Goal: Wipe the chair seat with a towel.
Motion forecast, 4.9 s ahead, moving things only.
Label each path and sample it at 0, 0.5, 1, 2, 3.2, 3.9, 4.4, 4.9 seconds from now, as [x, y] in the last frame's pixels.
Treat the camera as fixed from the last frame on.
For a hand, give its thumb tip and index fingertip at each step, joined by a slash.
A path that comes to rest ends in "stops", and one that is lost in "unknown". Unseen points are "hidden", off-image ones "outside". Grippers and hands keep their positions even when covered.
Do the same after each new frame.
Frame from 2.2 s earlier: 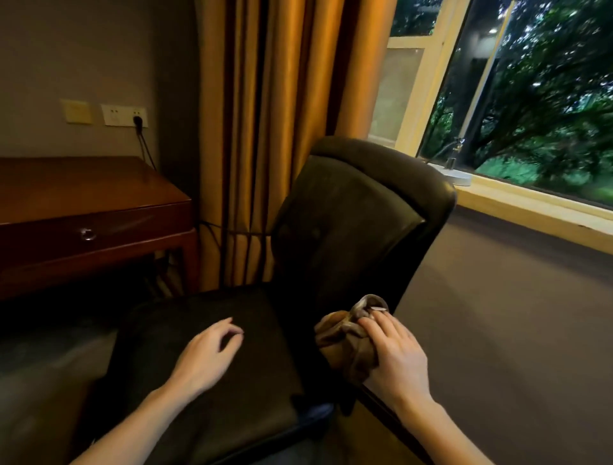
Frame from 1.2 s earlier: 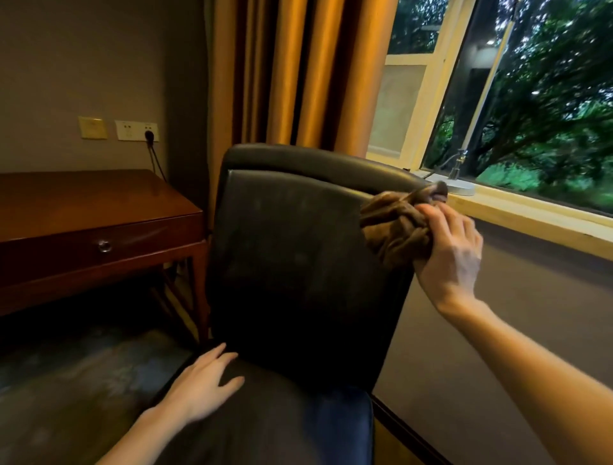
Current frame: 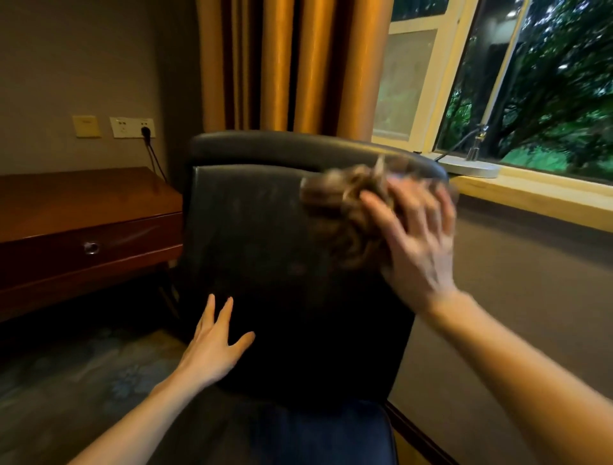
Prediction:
brown towel: [354, 209] [363, 199] [326, 298] [342, 294] [297, 358] [281, 322] [282, 180] [232, 258]
black leather swivel chair: [297, 316] [309, 307] [308, 297] [305, 299] [324, 300] [334, 298] [332, 311] [341, 308]
left hand: [253, 331]/[229, 295] [236, 310]/[219, 287] [252, 313]/[219, 281] [253, 323]/[222, 285] [193, 320]/[188, 293] [190, 317]/[187, 293] [173, 302]/[184, 284] [159, 300]/[187, 296]
right hand: [375, 229]/[374, 189] [348, 225]/[356, 164] [299, 318]/[310, 295] [321, 311]/[325, 283] [285, 379]/[275, 374] [275, 352]/[265, 316] [263, 199]/[271, 167] [230, 274]/[211, 246]

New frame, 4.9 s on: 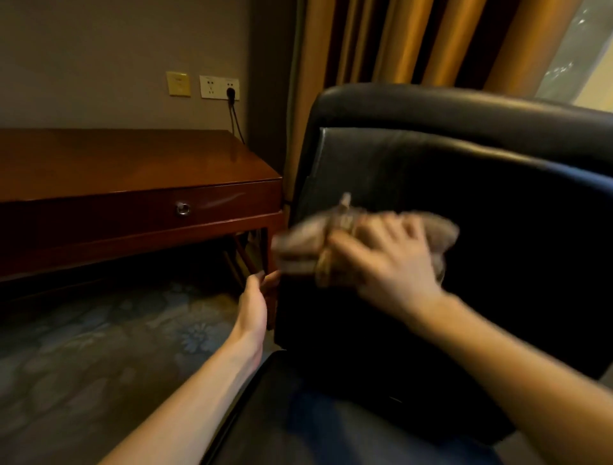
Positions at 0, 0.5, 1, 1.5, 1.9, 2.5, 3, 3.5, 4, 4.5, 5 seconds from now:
brown towel: [359, 244] [323, 299] [357, 132] [330, 348] [416, 310] [418, 107] outside outside [516, 341] outside outside
black leather swivel chair: [431, 312] [427, 302] [430, 310] [430, 310] [430, 310] [421, 286] [423, 305] [388, 327] [377, 344] [381, 393] [386, 437]
left hand: [261, 278]/[288, 278] [235, 268]/[277, 280] [223, 269]/[264, 280] [216, 306]/[253, 316] [267, 267]/[295, 280] [395, 202]/[369, 188] [426, 218]/[381, 195] [424, 263]/[383, 241] [392, 293]/[372, 262] [388, 310]/[367, 272] outside
right hand: [353, 264]/[336, 227] [306, 323]/[299, 296] [330, 158]/[332, 118] [344, 378]/[336, 372] [417, 332]/[389, 311] [399, 135]/[376, 99] outside outside [491, 368]/[485, 319] outside/[411, 463] outside

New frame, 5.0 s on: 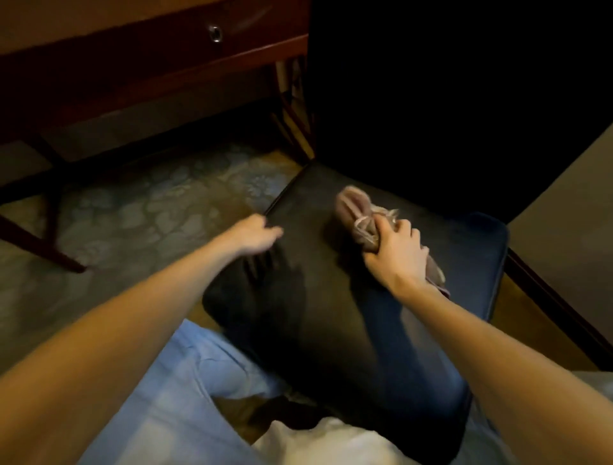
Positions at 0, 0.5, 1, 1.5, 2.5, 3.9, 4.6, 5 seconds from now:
brown towel: [383, 235] [312, 220] [315, 216] [318, 205] [262, 305] [261, 181] [292, 23] [292, 85]
black leather swivel chair: [407, 197] [396, 207] [417, 216] [402, 241] [392, 265] [501, 127] [452, 85] [427, 108]
left hand: [282, 224]/[266, 224] [239, 290]/[235, 306] [240, 223]/[228, 232] [309, 280]/[290, 256] [219, 299]/[195, 290] unknown
right hand: [366, 255]/[375, 221] [299, 239]/[302, 203] [308, 232]/[306, 199] [306, 220]/[306, 192] [251, 327]/[249, 306] [232, 237]/[195, 147] [257, 84]/[213, 18] [260, 110]/[220, 72]

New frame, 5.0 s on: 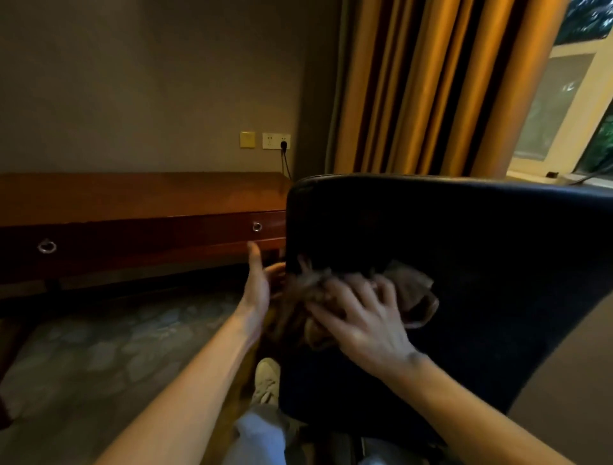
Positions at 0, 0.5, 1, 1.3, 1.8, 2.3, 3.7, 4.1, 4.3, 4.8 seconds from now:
brown towel: [350, 302] [330, 293] [330, 357] [330, 329] [327, 373] [303, 353] [386, 266] [354, 377] [353, 390] [481, 175]
black leather swivel chair: [421, 321] [394, 297] [386, 292] [389, 292] [365, 286] [390, 273] [411, 292] [387, 273] [391, 280] [397, 288]
left hand: [253, 240]/[304, 264] [245, 269]/[289, 284] [242, 273]/[291, 283] [247, 282]/[291, 294] [248, 303]/[288, 317] [248, 312]/[281, 329] [277, 257]/[289, 249] [284, 286]/[293, 271] [290, 289]/[304, 279] [307, 283]/[323, 273]
right hand: [324, 310]/[310, 290] [296, 295]/[297, 287] [316, 375]/[302, 355] [320, 339]/[305, 317] [306, 396]/[291, 374] [295, 373]/[283, 351] [368, 270]/[364, 257] [342, 397]/[331, 381] [336, 413]/[328, 393] [445, 177]/[452, 155]

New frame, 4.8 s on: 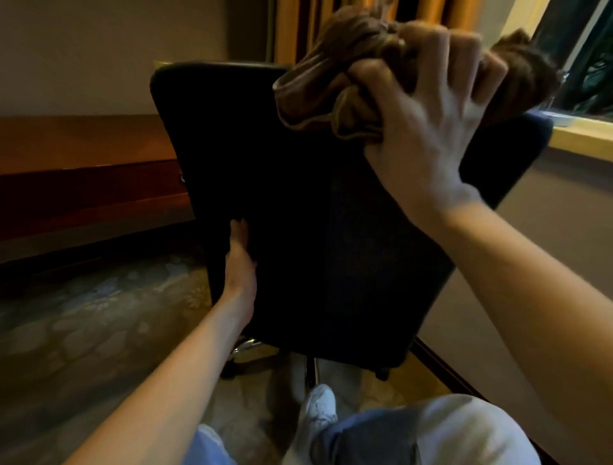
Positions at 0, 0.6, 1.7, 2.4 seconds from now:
brown towel: [402, 77] [352, 325] [388, 252] [496, 180]
black leather swivel chair: [330, 225] [340, 206] [346, 206] [348, 218]
left hand: [232, 229]/[251, 217] [281, 262]/[263, 231] [302, 227]/[287, 187] [343, 239]/[298, 201]
right hand: [363, 81]/[370, 52] [337, 343]/[326, 327] [370, 258]/[367, 246] [476, 207]/[495, 173]

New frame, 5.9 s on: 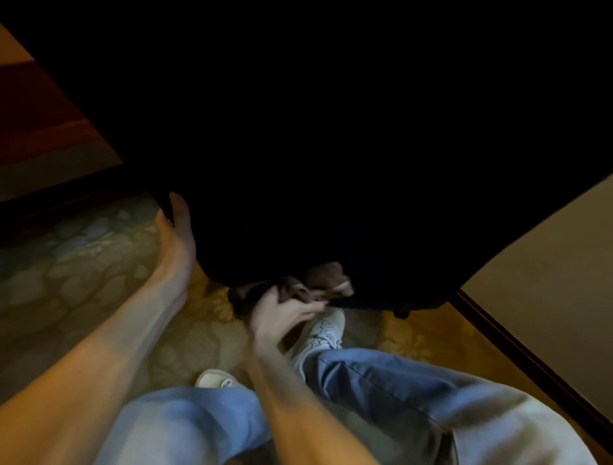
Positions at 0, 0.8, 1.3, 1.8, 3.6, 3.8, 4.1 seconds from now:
brown towel: hidden hidden [244, 286] [265, 202] hidden [283, 303] [319, 233]
black leather swivel chair: [335, 149] [326, 164] [320, 146] [315, 136] [269, 137] [301, 92] [331, 109]
left hand: [175, 196]/[179, 195] [178, 193]/[189, 198] [152, 204]/[181, 202] [139, 212]/[187, 210] [121, 200]/[168, 188] [105, 129]/[161, 142] [41, 89]/[120, 121]

